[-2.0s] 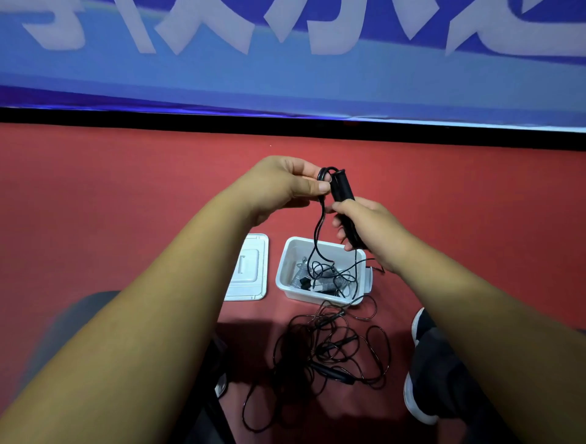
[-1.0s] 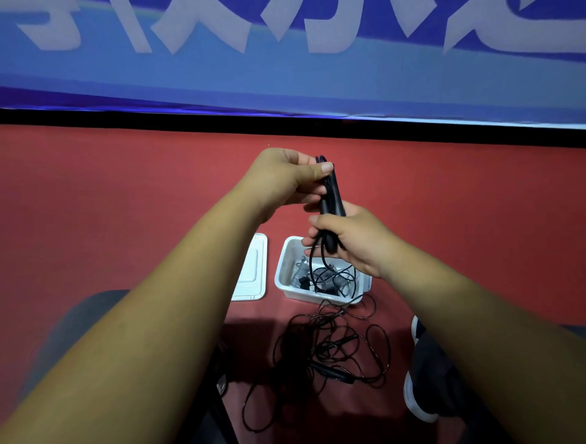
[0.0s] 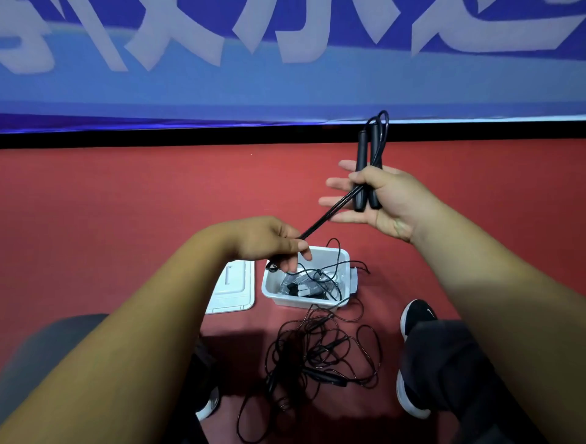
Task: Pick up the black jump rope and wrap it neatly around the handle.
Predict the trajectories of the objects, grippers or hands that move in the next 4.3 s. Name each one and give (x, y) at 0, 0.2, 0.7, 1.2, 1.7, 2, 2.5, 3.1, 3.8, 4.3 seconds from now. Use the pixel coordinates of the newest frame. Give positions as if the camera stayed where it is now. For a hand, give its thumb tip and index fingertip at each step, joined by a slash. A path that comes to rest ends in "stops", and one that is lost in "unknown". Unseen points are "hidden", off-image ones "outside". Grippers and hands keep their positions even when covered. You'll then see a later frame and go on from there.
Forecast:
black jump rope: (368, 170) (355, 177) (315, 228) (293, 268) (301, 261) (311, 236) (333, 207) (324, 215) (321, 216) (330, 213)
left hand: (304, 242)/(307, 257) (292, 234)/(292, 246) (289, 215)/(295, 217) (302, 223)/(305, 218) (293, 215)/(308, 208) (297, 223)/(315, 219) (298, 215)/(293, 226) (316, 182)/(309, 203) (290, 192)/(288, 196) (305, 185)/(298, 195)
right hand: (351, 183)/(340, 170) (338, 197)/(324, 179) (315, 256)/(288, 259) (305, 305)/(255, 294) (306, 287)/(298, 285) (315, 263)/(313, 259) (321, 227)/(320, 214) (323, 242)/(318, 225) (308, 202)/(303, 220) (324, 199)/(323, 221)

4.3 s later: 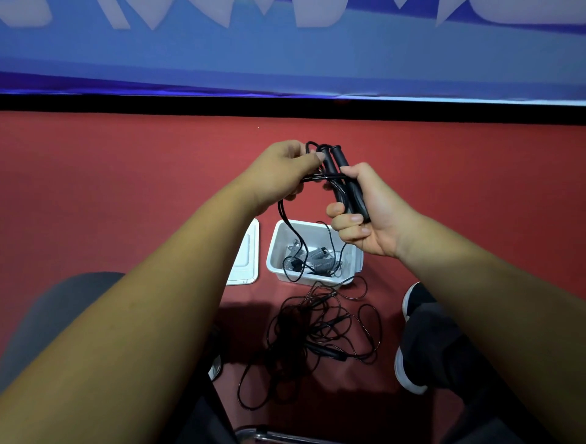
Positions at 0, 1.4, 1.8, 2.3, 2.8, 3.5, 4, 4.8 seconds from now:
black jump rope: (346, 185) (343, 184) (329, 208) (320, 237) (319, 251) (354, 182) (373, 164) hidden
left hand: (322, 154)/(313, 164) (303, 213)/(307, 219) (309, 220)/(318, 218) (314, 219)/(323, 212) (314, 216)/(336, 220) (324, 177)/(311, 192) (325, 171)/(334, 169) unknown
right hand: (341, 170)/(338, 193) (333, 186)/(333, 196) (330, 222)/(303, 244) (328, 260)/(316, 261) (316, 273)/(309, 273) (369, 144)/(339, 189) (371, 138)/(354, 170) unknown

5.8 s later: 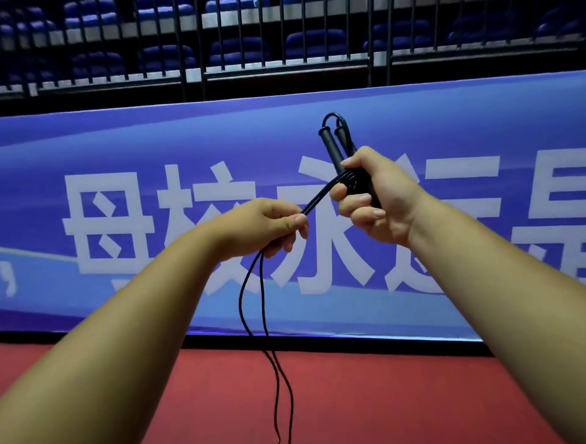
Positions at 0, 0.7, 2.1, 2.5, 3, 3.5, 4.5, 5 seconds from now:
black jump rope: (349, 168) (321, 304) (326, 433) (331, 409) (340, 395) (343, 388) outside (336, 424)
left hand: (304, 216)/(303, 235) (298, 327)/(308, 331) (309, 418)/(320, 413) (308, 421)/(312, 427) (317, 424)/(323, 418) (322, 429)/(307, 426) (324, 411)/(323, 400) (311, 421)/(310, 418)
right hand: (345, 166)/(354, 179) (313, 311)/(319, 317) outside (321, 391)/(325, 419) (333, 382)/(336, 399) (338, 388)/(342, 395) outside (329, 422)/(332, 432)

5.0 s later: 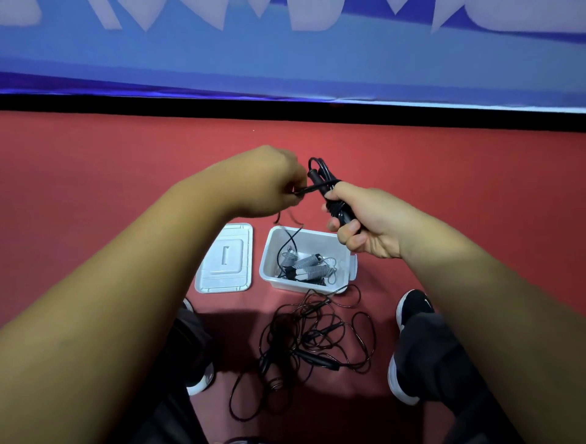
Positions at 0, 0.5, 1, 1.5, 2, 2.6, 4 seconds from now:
black jump rope: (336, 201) (344, 181) (355, 171) (341, 184) (322, 242) (334, 217) (351, 175)
left hand: (298, 197)/(297, 193) (314, 172)/(296, 175) (317, 186)/(315, 185) (322, 205)/(311, 205) (320, 204)/(318, 186) (296, 188)/(313, 184) (315, 173)/(328, 172)
right hand: (326, 198)/(328, 210) (347, 148)/(332, 189) (351, 149)/(340, 177) (336, 170)/(327, 202) (312, 232)/(310, 276) (321, 208)/(325, 225) (357, 144)/(335, 172)

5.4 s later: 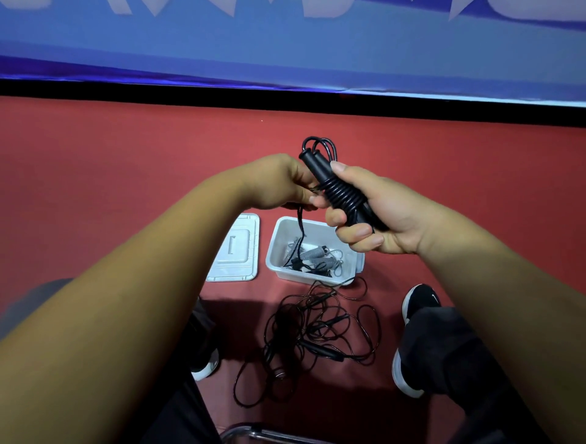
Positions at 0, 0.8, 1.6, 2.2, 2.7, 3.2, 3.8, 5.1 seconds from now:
black jump rope: (341, 192) (318, 254) (350, 191) (376, 175) (361, 192) (332, 248) (346, 223) (356, 189)
left hand: (310, 203)/(318, 205) (339, 195)/(348, 181) (298, 204)/(295, 189) (320, 173)/(332, 177) (319, 204)/(325, 200) (321, 205)/(334, 203) (316, 198)/(332, 187) (308, 191)/(317, 184)
right hand: (332, 167)/(318, 207) (296, 251)/(282, 260) (334, 170)/(332, 191) (378, 138)/(357, 169) (349, 165)/(330, 206) (313, 227)/(288, 263) (324, 206)/(327, 215) (363, 150)/(324, 203)

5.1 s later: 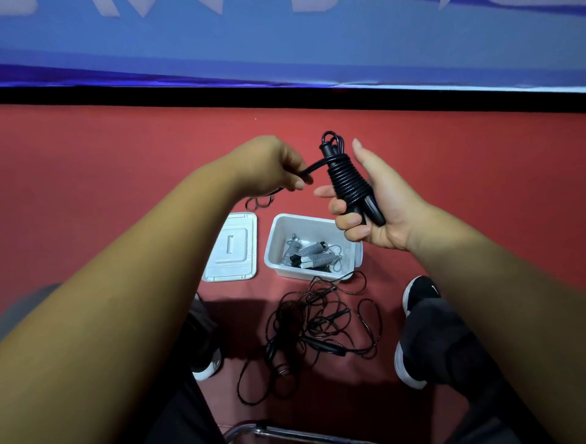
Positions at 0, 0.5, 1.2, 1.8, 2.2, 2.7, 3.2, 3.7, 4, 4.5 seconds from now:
black jump rope: (349, 182) (332, 218) (319, 247) (332, 226) (354, 203) (358, 191) (359, 189) (360, 194) (359, 193) (346, 218)
left hand: (302, 186)/(311, 179) (298, 195)/(314, 197) (323, 202)/(334, 184) (321, 175)/(327, 174) (310, 183)/(320, 174) (323, 176)/(316, 177) (328, 157)/(332, 175) (328, 181)/(333, 183) (308, 189)/(312, 192) (302, 208)/(306, 210)
right hand: (354, 142)/(317, 198) (320, 178)/(283, 244) (294, 227)/(281, 254) (304, 207)/(317, 223) (330, 196)/(340, 198) (364, 147)/(340, 184) (366, 145)/(334, 184) (348, 154)/(337, 192) (349, 160)/(331, 200) (328, 179)/(284, 232)

